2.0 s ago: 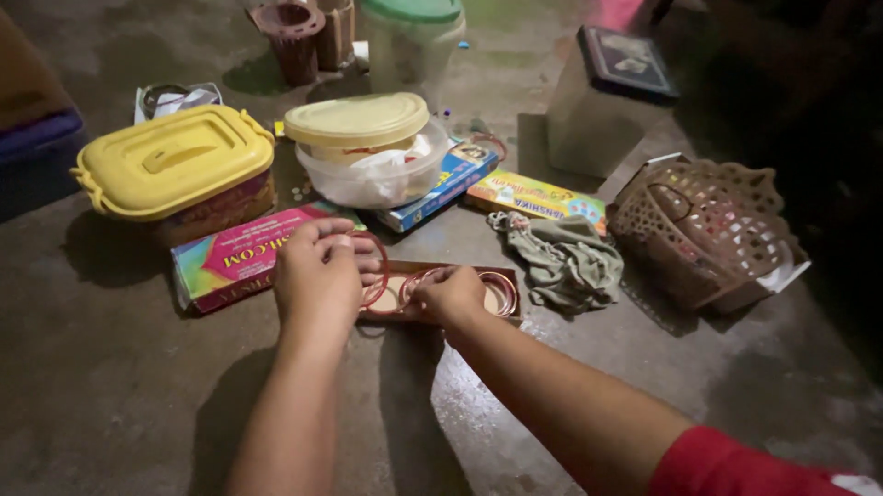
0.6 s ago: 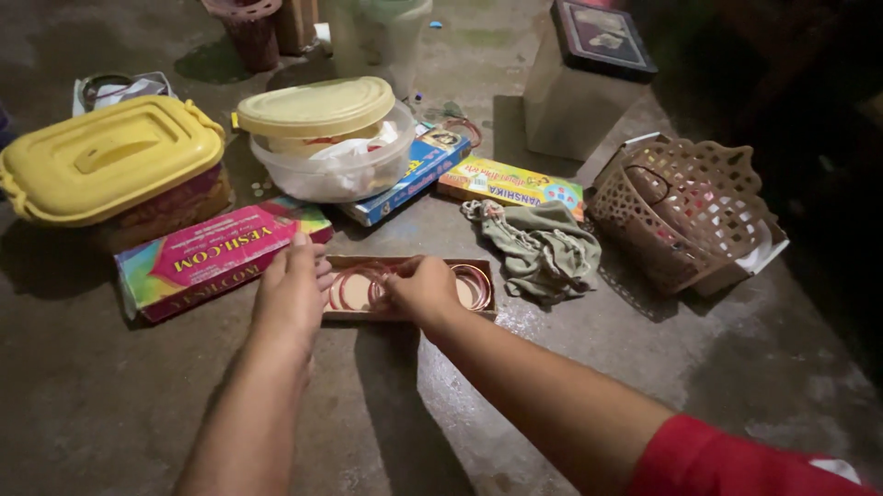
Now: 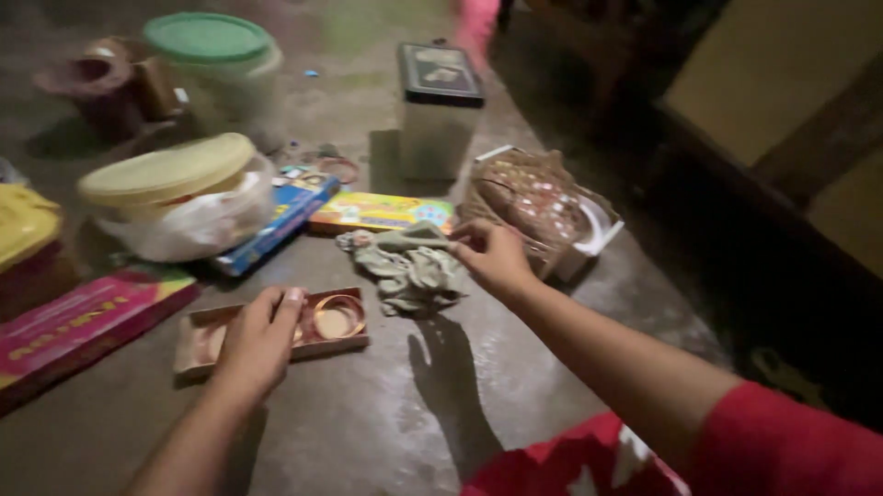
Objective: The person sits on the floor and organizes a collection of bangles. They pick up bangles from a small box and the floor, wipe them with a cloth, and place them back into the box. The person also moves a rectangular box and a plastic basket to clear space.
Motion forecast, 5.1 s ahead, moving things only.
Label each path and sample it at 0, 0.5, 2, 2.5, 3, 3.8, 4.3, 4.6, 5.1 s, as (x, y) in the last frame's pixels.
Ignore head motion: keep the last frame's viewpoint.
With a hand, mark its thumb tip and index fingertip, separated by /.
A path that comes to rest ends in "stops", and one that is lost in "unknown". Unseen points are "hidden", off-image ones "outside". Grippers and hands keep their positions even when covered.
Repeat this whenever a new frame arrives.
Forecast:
brown cardboard tray of red bangles: (273, 335) (271, 328) (272, 332) (272, 332) (284, 329) (301, 326) (299, 322) (279, 343) (279, 343)
grey-green cloth: (411, 269) (420, 257) (427, 270) (451, 289) (457, 297) stops
blue printed box lid: (280, 223) (280, 223) (280, 223) (280, 223) (280, 223) (280, 223) (293, 228) (289, 257) (272, 296)
left hand: (294, 295)/(297, 303) (365, 306)/(348, 274) (431, 278)/(415, 240) (439, 298)/(427, 272) (242, 323)/(225, 305) (228, 257)/(229, 263) (244, 251)/(251, 263) (232, 274)/(236, 292) (204, 310)/(211, 333)
right hand: (453, 248)/(454, 237) (447, 309)/(445, 272) (491, 269)/(491, 253) (494, 295)/(492, 267) (371, 317)/(371, 278) (340, 314)/(337, 284) (350, 307)/(346, 285) (388, 267)/(378, 264) (382, 245)/(360, 271)

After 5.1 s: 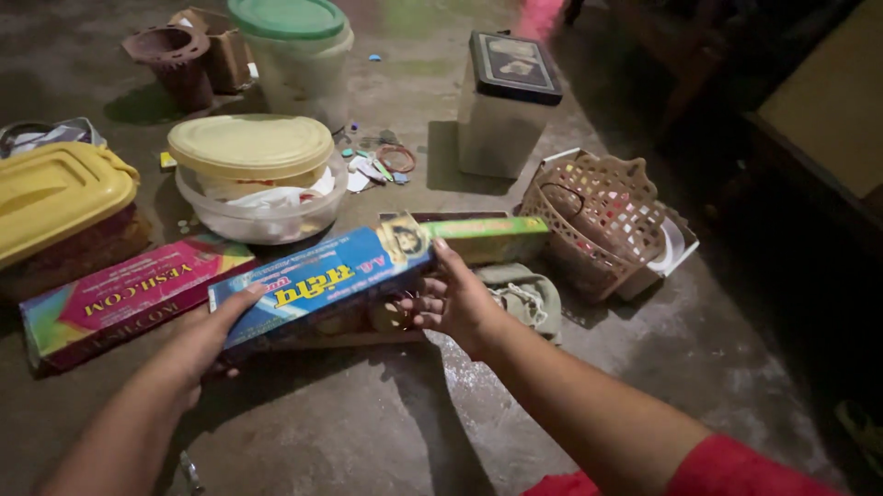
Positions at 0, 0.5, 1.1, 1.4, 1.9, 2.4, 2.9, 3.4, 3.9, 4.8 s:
blue printed box lid: (326, 285) (333, 294) (333, 303) (334, 317) (325, 335) (336, 345) (338, 345) (321, 354) (328, 360) (194, 323)
left hand: (255, 291)/(258, 313) (245, 279)/(256, 289) (248, 288)/(238, 298) (244, 299)/(227, 310) (244, 335)/(226, 347) (254, 345)/(235, 348) (259, 340)/(234, 336) (343, 405)/(323, 317) (320, 407)/(328, 320) (193, 392)/(157, 294)
right hand: (441, 244)/(413, 268) (430, 238)/(399, 254) (403, 266)/(397, 265) (400, 305)/(422, 289) (391, 345)/(408, 301) (405, 340)/(416, 311) (400, 323)/(423, 313) (386, 320)/(413, 318) (383, 401)/(363, 321) (370, 375)/(365, 305)

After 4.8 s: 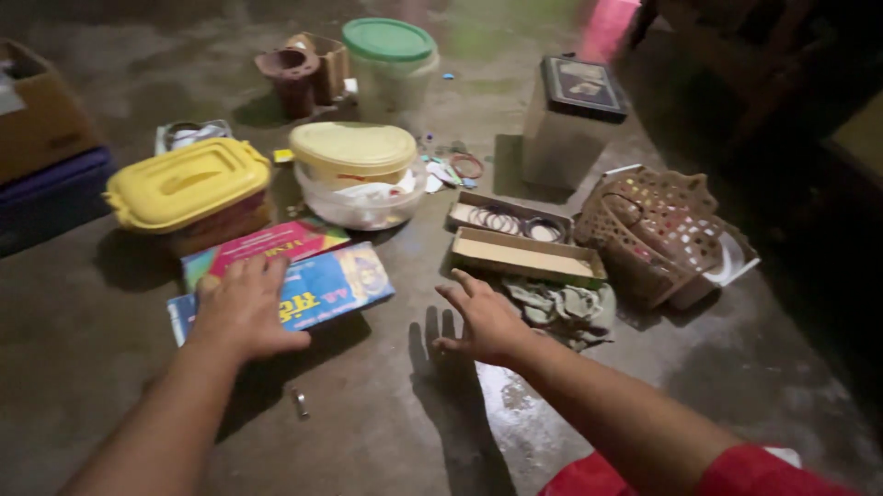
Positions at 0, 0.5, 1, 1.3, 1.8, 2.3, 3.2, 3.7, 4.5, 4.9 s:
blue printed box lid: (283, 296) (239, 332) (213, 344) stops
yellow-green box lid: (528, 258) (528, 258) (528, 258) (528, 258) (524, 254) (538, 258) (552, 260) (564, 261) stops
cardboard tray for dark bangles: (510, 220) (510, 220) (510, 220) (510, 220) (510, 220) (520, 214) (455, 275) (432, 317) (421, 351) (417, 354)
bunch of dark purple bangles: (508, 223) (508, 223) (508, 223) (508, 223) (508, 223) (508, 223) (508, 223) (508, 223) (422, 345) (417, 355)
left hand: (301, 341)/(280, 260) (258, 365)/(220, 294) (359, 285)/(335, 242) (448, 272)/(436, 225) (488, 260)/(465, 253) (498, 240)/(507, 216) (432, 291)/(425, 300) (392, 370)/(399, 355) (417, 358)/(379, 358) (394, 362)/(383, 360)
right hand: (441, 346)/(440, 286) (428, 348)/(412, 310) (460, 315)/(452, 273) (543, 265)/(569, 232) (527, 288)/(535, 271) (540, 293)/(539, 284) (585, 282)/(594, 270) (557, 279)/(552, 264) (447, 344)/(468, 317) (447, 354)/(465, 339)

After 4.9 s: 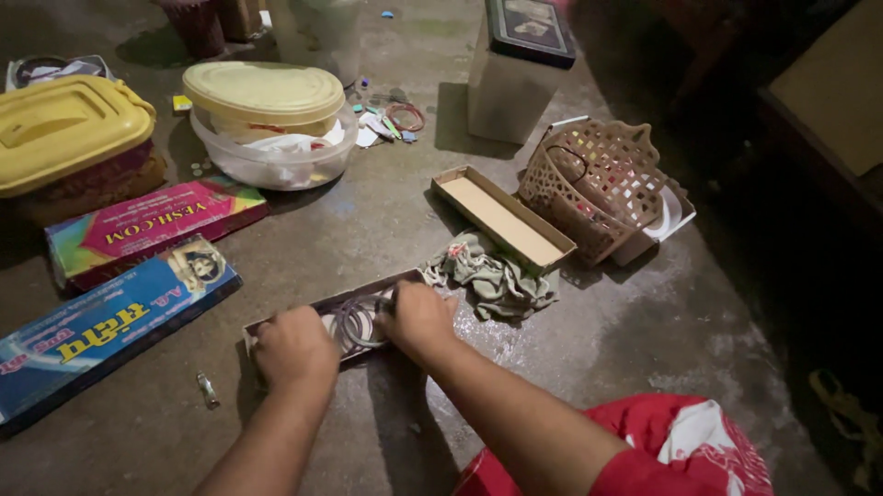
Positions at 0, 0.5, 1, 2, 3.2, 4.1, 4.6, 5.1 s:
bunch of dark purple bangles: (353, 322) (343, 329) (265, 263) (252, 276) (243, 245) (250, 255) (252, 250) (284, 245)
single dark purple bangle: hidden hidden (334, 327) (334, 327) (320, 249) (233, 299) (264, 241) (278, 232)
left hand: (321, 333)/(309, 331) (320, 328)/(301, 326) (281, 277)/(250, 278) (183, 226)/(206, 215) (247, 226)/(258, 217) (246, 258)/(232, 270) (260, 242)/(254, 258) (285, 238)/(287, 254)
right hand: (381, 321)/(401, 304) (371, 318)/(392, 306) (414, 256)/(427, 239) (305, 252)/(310, 231) (355, 238)/(362, 226) (276, 284)/(282, 302) (330, 233)/(339, 235) (312, 201)/(321, 199)

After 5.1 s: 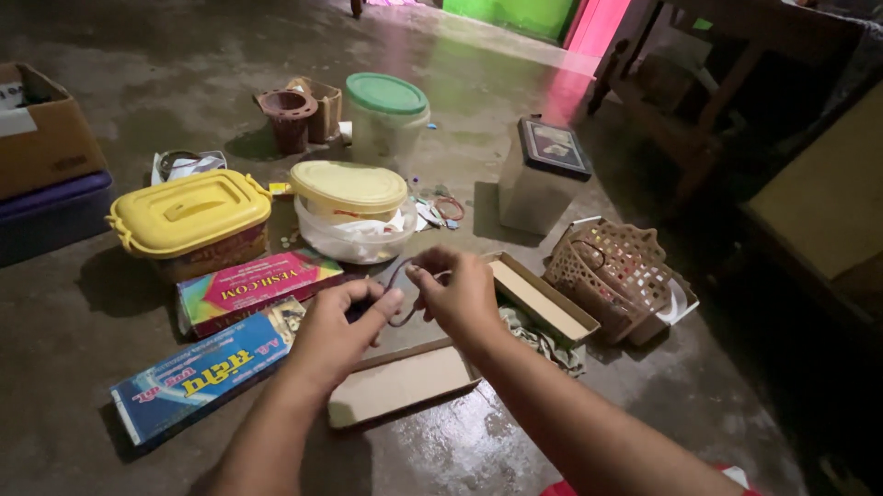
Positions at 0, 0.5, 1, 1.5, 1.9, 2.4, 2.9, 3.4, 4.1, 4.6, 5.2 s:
cardboard tray for dark bangles: (403, 382) (403, 382) (403, 382) (402, 379) (403, 385) (407, 385) (402, 350) (388, 356) stops
bunch of dark purple bangles: (356, 306) (350, 312) (349, 320) (376, 357) (385, 356) (381, 358) (382, 357) (375, 323) (340, 317) (304, 310) (326, 310)
single dark purple bangle: (404, 292) (396, 304) (403, 313) (431, 354) (434, 366) (445, 374) (434, 358) stops
single dark purple bangle: hidden hidden hidden hidden hidden hidden hidden hidden (381, 311) (350, 319) (364, 319)
left hand: (399, 297)/(394, 310) (391, 307)/(381, 320) (389, 311)/(385, 316) (389, 324)/(396, 322) (394, 322)/(404, 324) (394, 322)/(402, 324) (396, 321)/(404, 322) (391, 314)/(395, 294) (354, 318)/(353, 274) (343, 298)/(325, 286) (366, 301)/(343, 301)
right hand: (411, 272)/(415, 270) (401, 285)/(408, 286) (417, 301)/(419, 300) (452, 355)/(455, 347) (455, 357)/(462, 352) (467, 364)/(484, 358) (448, 366)/(466, 357) (440, 314)/(466, 298) (392, 310)/(388, 288) (380, 321)/(376, 326) (381, 325)/(377, 330)

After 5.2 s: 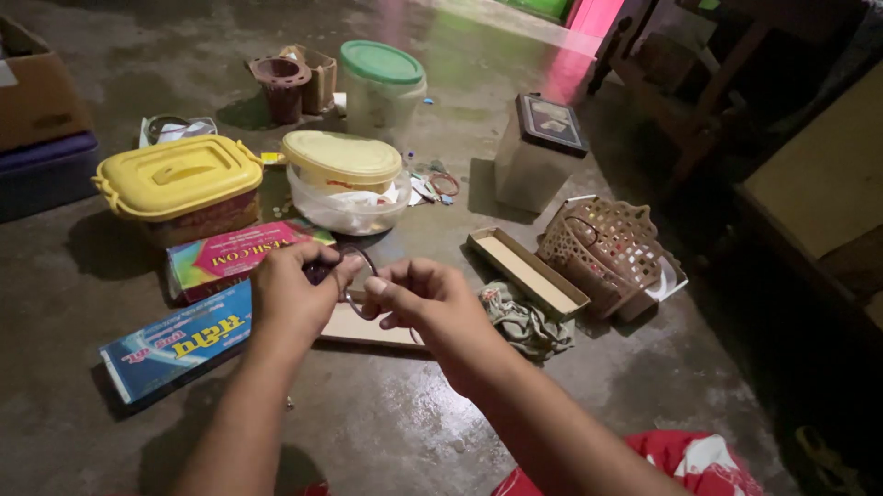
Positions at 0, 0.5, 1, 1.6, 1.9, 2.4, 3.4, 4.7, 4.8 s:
cardboard tray for dark bangles: (366, 322) (366, 322) (366, 322) (396, 317) (394, 314) (393, 320) (383, 323) stops
bunch of dark purple bangles: (320, 271) (344, 308) (350, 301) (354, 307) (355, 307) (357, 311) (355, 312) (339, 272) (341, 272)
single dark purple bangle: (357, 281) (417, 298) (427, 322) stops
left hand: (360, 264)/(337, 264) (344, 259)/(357, 267) (350, 256)/(361, 264) (359, 262)/(367, 269) (360, 261)/(367, 269) (361, 265)/(368, 271) (358, 263)/(365, 271) (350, 260)/(351, 238) (359, 275)/(353, 244)
right hand: (375, 283)/(371, 289) (439, 291)/(438, 295) (440, 313)/(447, 307) (454, 320)/(463, 306) (449, 322)/(464, 302) (457, 319)/(464, 304) (427, 340)/(429, 337) (417, 259)/(413, 268) (411, 267)/(409, 271)

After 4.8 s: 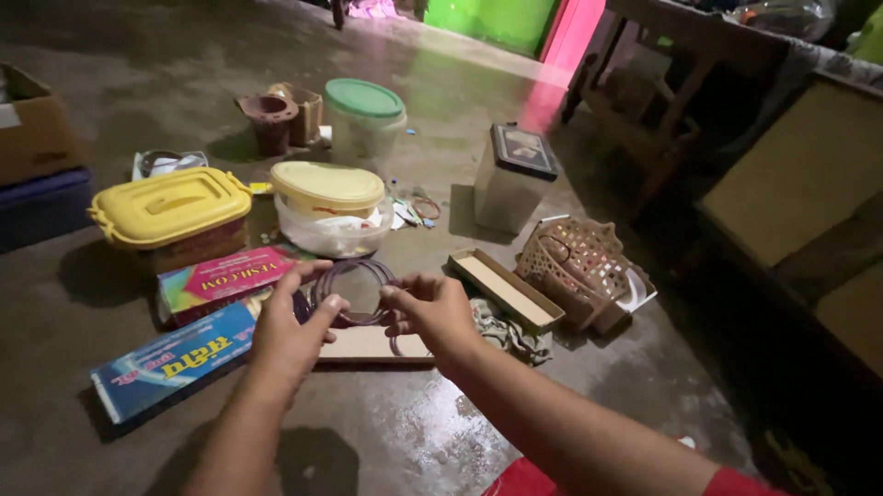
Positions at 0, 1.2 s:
bunch of dark purple bangles: (320, 295) (336, 303)
left hand: (337, 297)/(332, 268) (352, 285)/(363, 270)
right hand: (387, 289)/(385, 293) (364, 302)/(366, 286)

